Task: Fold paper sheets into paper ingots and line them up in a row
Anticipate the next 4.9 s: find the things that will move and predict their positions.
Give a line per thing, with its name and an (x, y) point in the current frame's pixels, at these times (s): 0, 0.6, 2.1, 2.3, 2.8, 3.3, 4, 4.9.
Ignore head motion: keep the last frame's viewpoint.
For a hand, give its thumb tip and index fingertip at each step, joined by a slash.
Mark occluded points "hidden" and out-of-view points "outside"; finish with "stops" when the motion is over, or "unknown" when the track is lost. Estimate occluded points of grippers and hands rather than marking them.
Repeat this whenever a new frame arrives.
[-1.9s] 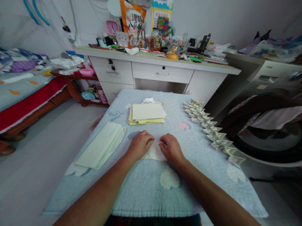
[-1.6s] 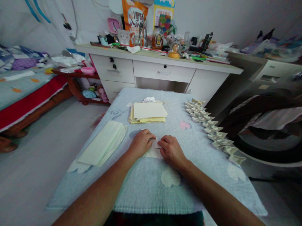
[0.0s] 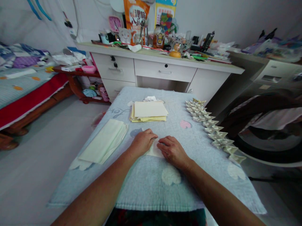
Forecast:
cream paper sheet: (154, 148) (154, 149) (154, 150) (155, 149) (158, 149) (156, 149) (156, 151) (162, 149)
left hand: (153, 139)/(159, 138) (155, 140)/(159, 138) (156, 141)/(159, 139) (156, 141)/(158, 139) (155, 141)/(158, 138) (156, 141)/(155, 137) (155, 145)/(153, 140) (163, 146)/(159, 149)
right hand: (162, 149)/(157, 149) (162, 151)/(158, 150) (161, 152)/(158, 151) (163, 156)/(162, 155) (172, 166)/(173, 168) (160, 147)/(163, 143) (159, 147)/(160, 141) (164, 136)/(165, 140)

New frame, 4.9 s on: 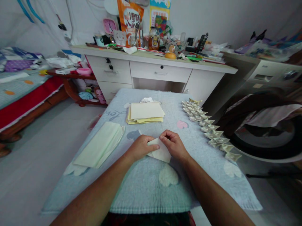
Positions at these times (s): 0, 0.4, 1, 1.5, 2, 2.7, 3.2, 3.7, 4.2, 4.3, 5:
cream paper sheet: (159, 151) (158, 149) (166, 144) (161, 147) (157, 145) stops
left hand: (160, 147)/(156, 150) (158, 140)/(156, 145) (154, 145)/(149, 151) (156, 142)/(157, 138) (152, 144)/(156, 140) (154, 146)/(159, 146) (157, 154)/(159, 146) (157, 152)/(159, 146) (155, 153)/(159, 146) stops
right hand: (160, 137)/(162, 141) (160, 137)/(162, 141) (169, 131)/(171, 136) (162, 136)/(163, 135) (163, 143)/(160, 142) (159, 155)/(158, 144) (159, 153)/(158, 144) (159, 153)/(157, 144) (160, 151)/(158, 144) (160, 151)/(158, 144) (162, 153)/(158, 143)

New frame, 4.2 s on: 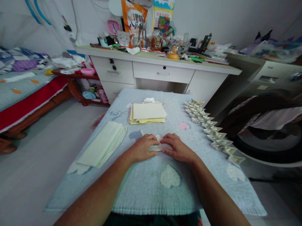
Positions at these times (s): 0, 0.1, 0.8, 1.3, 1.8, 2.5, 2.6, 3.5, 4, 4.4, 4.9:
left hand: (157, 154)/(161, 147) (157, 155)/(161, 147) (156, 154)/(161, 146) (156, 153)/(161, 146) (156, 154)/(161, 146) (154, 148)/(159, 146) (154, 147)/(158, 147) (154, 146)/(155, 147) (155, 147)/(158, 145) (156, 146)/(154, 148) (153, 145)/(150, 146)
right hand: (162, 151)/(159, 144) (162, 152)/(160, 144) (164, 154)/(160, 144) (161, 153)/(160, 144) (161, 149)/(159, 144) (162, 144)/(162, 147) (161, 147)/(162, 147) (163, 144)/(164, 145) (162, 147)/(161, 145) (159, 146)/(159, 147) (165, 143)/(166, 145)

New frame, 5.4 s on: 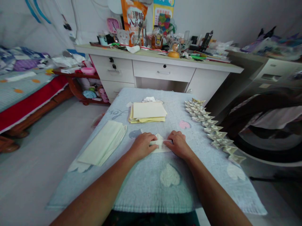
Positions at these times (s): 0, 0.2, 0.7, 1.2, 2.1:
left hand: (157, 146)/(156, 143) (157, 143)/(155, 143) (151, 144)/(150, 142) (148, 143)/(150, 144) (146, 144)/(149, 144)
right hand: (165, 142)/(167, 143) (165, 142)/(168, 142) (166, 141)/(170, 143) (163, 143)/(161, 144) (167, 143)/(173, 136)

